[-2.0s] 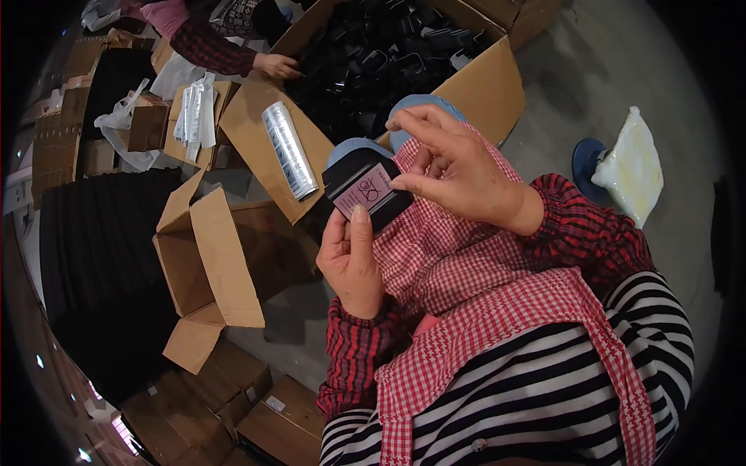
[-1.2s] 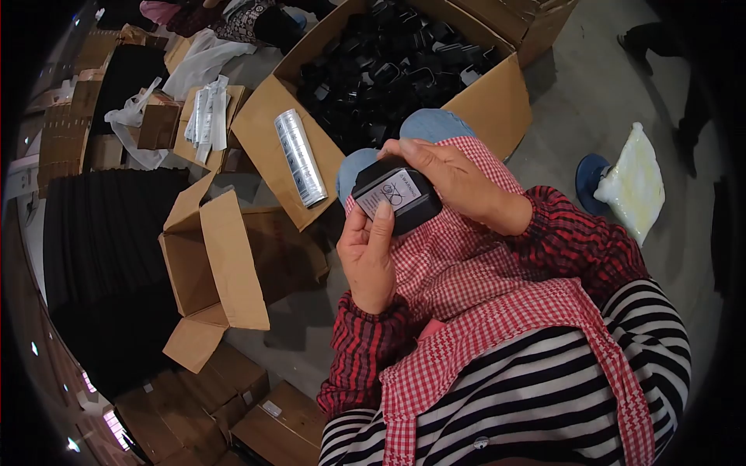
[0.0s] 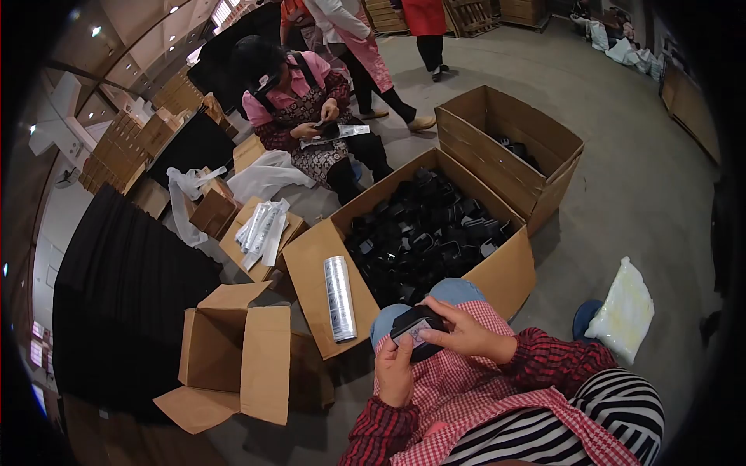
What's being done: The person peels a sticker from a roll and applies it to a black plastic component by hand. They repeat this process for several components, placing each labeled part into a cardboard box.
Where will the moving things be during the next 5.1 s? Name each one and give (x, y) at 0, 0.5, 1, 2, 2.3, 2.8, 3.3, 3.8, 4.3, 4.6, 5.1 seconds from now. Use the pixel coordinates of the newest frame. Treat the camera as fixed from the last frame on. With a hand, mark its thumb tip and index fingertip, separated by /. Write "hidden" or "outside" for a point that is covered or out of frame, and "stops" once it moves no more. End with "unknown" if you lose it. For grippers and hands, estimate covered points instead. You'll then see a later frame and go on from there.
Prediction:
black plastic component: (417, 332) (425, 322) (512, 141) hidden hidden hidden hidden hidden hidden hidden hidden
black plastic component: hidden hidden hidden hidden (447, 246) (432, 312) (454, 396) (445, 377) hidden hidden hidden
silver sticker sheet: (339, 298) (339, 298) (339, 298) (339, 298) (339, 298) (339, 298) (339, 298) (339, 298) (341, 294) (342, 293) (364, 265)
left hand: (404, 337)/(412, 324) (406, 322)/(419, 314) (398, 331)/(401, 326) (379, 310)/(380, 306) (380, 307)/(381, 303) (435, 312)/(433, 298) (430, 379)/(442, 374) (357, 325)/(331, 335) (344, 319)/(333, 319) (333, 315)/(326, 315) (337, 320)/(339, 310)
right hand: (426, 329)/(422, 302) (433, 325)/(427, 297) (527, 148)/(516, 160) (453, 268)/(439, 253) (445, 236)/(447, 219) (434, 314)/(429, 293) (432, 381)/(432, 372) (433, 373)/(425, 354) (430, 359)/(423, 349) (432, 360)/(424, 350) (448, 293)/(444, 291)

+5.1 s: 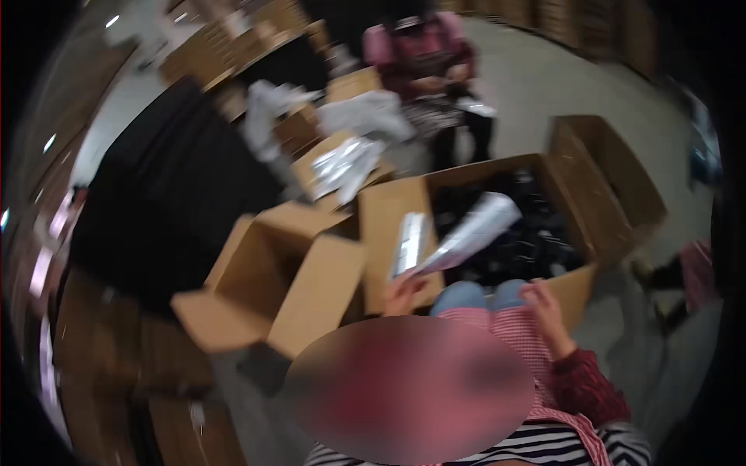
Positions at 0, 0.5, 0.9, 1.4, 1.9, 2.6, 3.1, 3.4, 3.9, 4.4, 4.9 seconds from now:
silver sticker sheet: (466, 236) (469, 305) (418, 299) (401, 395) (469, 330) (356, 356) (366, 399) (379, 404) (460, 329) (447, 309) (460, 284)
silver label sticker: hidden hidden hidden hidden hidden hidden hidden hidden hidden (506, 313) (537, 244)
left hand: (414, 280)/(419, 272) (398, 354)/(402, 342) (407, 357)/(412, 330) (448, 386)/(447, 357) (503, 327)/(500, 298) (443, 354)/(422, 329) (473, 395)/(465, 377) (484, 400)/(480, 381) (508, 327)/(509, 311) (487, 312)/(486, 301) (505, 332)/(495, 293)
right hand: (527, 295)/(522, 292) (525, 253)/(506, 246) (493, 273)/(493, 238) (501, 389)/(506, 336) (519, 337)/(521, 282) (464, 325)/(451, 304) (494, 367)/(487, 356) (501, 375)/(495, 368) (527, 328)/(525, 301) (517, 305)/(517, 299) (551, 282)/(553, 254)

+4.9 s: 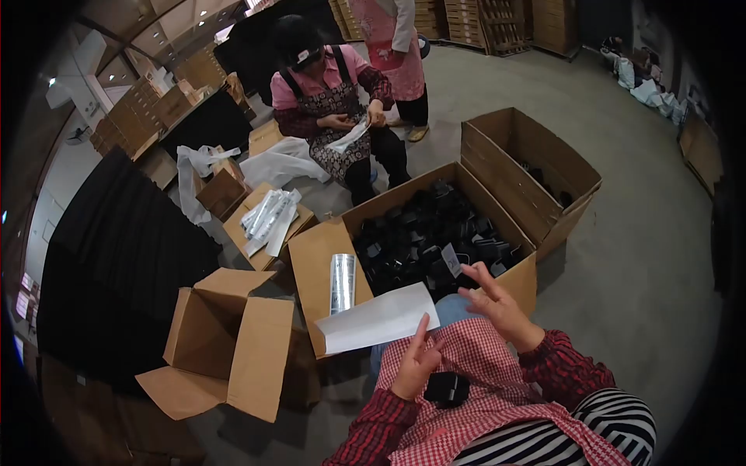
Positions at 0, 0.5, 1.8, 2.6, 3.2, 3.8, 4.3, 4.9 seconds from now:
black plastic component: (446, 389) (446, 389) (373, 436) (462, 363) (427, 345) (436, 357) stops
silver sticker sheet: (379, 319) (409, 376) (449, 388) stops
silver label sticker: (451, 260) (448, 307) (499, 294) (414, 256) (450, 304) (434, 353) stops
left hand: (440, 352)/(424, 315) (463, 363)/(467, 334) (371, 451)/(324, 401) (469, 374)/(468, 356) (434, 351)/(432, 335) (443, 368)/(442, 351) stops
right hand: (474, 293)/(473, 264) (487, 304)/(476, 297) (479, 331)/(503, 291) (436, 315)/(450, 267) (467, 302)/(466, 291) (451, 342)/(448, 334) (451, 343)/(456, 338) (450, 344)/(460, 343)

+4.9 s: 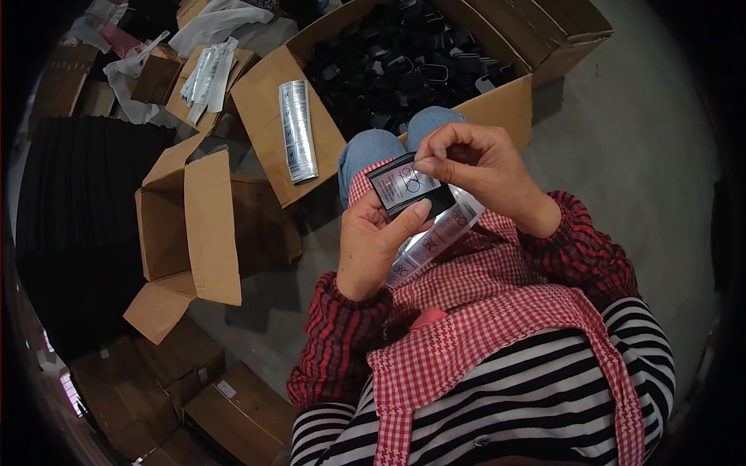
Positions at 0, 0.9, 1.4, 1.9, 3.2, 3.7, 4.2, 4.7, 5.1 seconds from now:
black plastic component: (409, 189) (414, 185) (408, 176) (422, 178) (537, 3) hidden hidden hidden hidden
black plastic component: hidden hidden hidden hidden hidden hidden (390, 47) (341, 106) (373, 151)
left hand: (421, 206)/(416, 183) (417, 194)/(419, 180) (409, 185)/(417, 167) (420, 194)/(425, 177) (366, 140)/(390, 148) (356, 151)/(368, 151) (369, 110)/(381, 108) (348, 124)/(334, 98) (368, 158)/(371, 138)
right hand: (427, 168)/(441, 166) (431, 165)/(436, 162) (435, 166)/(429, 111) (472, 113)/(474, 82) (560, 5)/(538, 8) (425, 101)/(413, 91) (405, 50)/(397, 37) (383, 78)/(365, 16) (387, 43)/(381, 50)

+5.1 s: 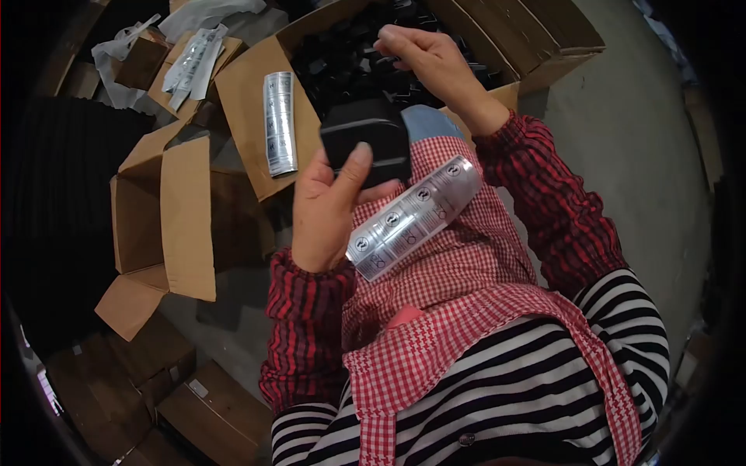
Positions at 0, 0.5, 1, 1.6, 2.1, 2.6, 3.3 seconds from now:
black plastic component: (366, 142) (389, 166) (405, 166) (405, 166) (405, 166) (424, 168) (434, 185)
silver sticker sheet: (413, 218) (419, 227) (419, 221) (422, 252) (435, 236) stops
silver label sticker: hidden hidden hidden (453, 228) (479, 118) (386, 73) (357, 60)
left hand: (362, 149)/(365, 129) (392, 166)/(357, 148) (442, 226)/(433, 192) (427, 218)/(421, 206) (402, 187)/(377, 174) (406, 169)/(401, 133) (438, 200)/(431, 160)
right hand: (388, 36)/(380, 43) (464, 215)/(448, 184) (464, 205)/(444, 176) (473, 222)/(464, 208) (512, 170)/(527, 119) (434, 176)/(424, 69) (409, 165)/(410, 42)

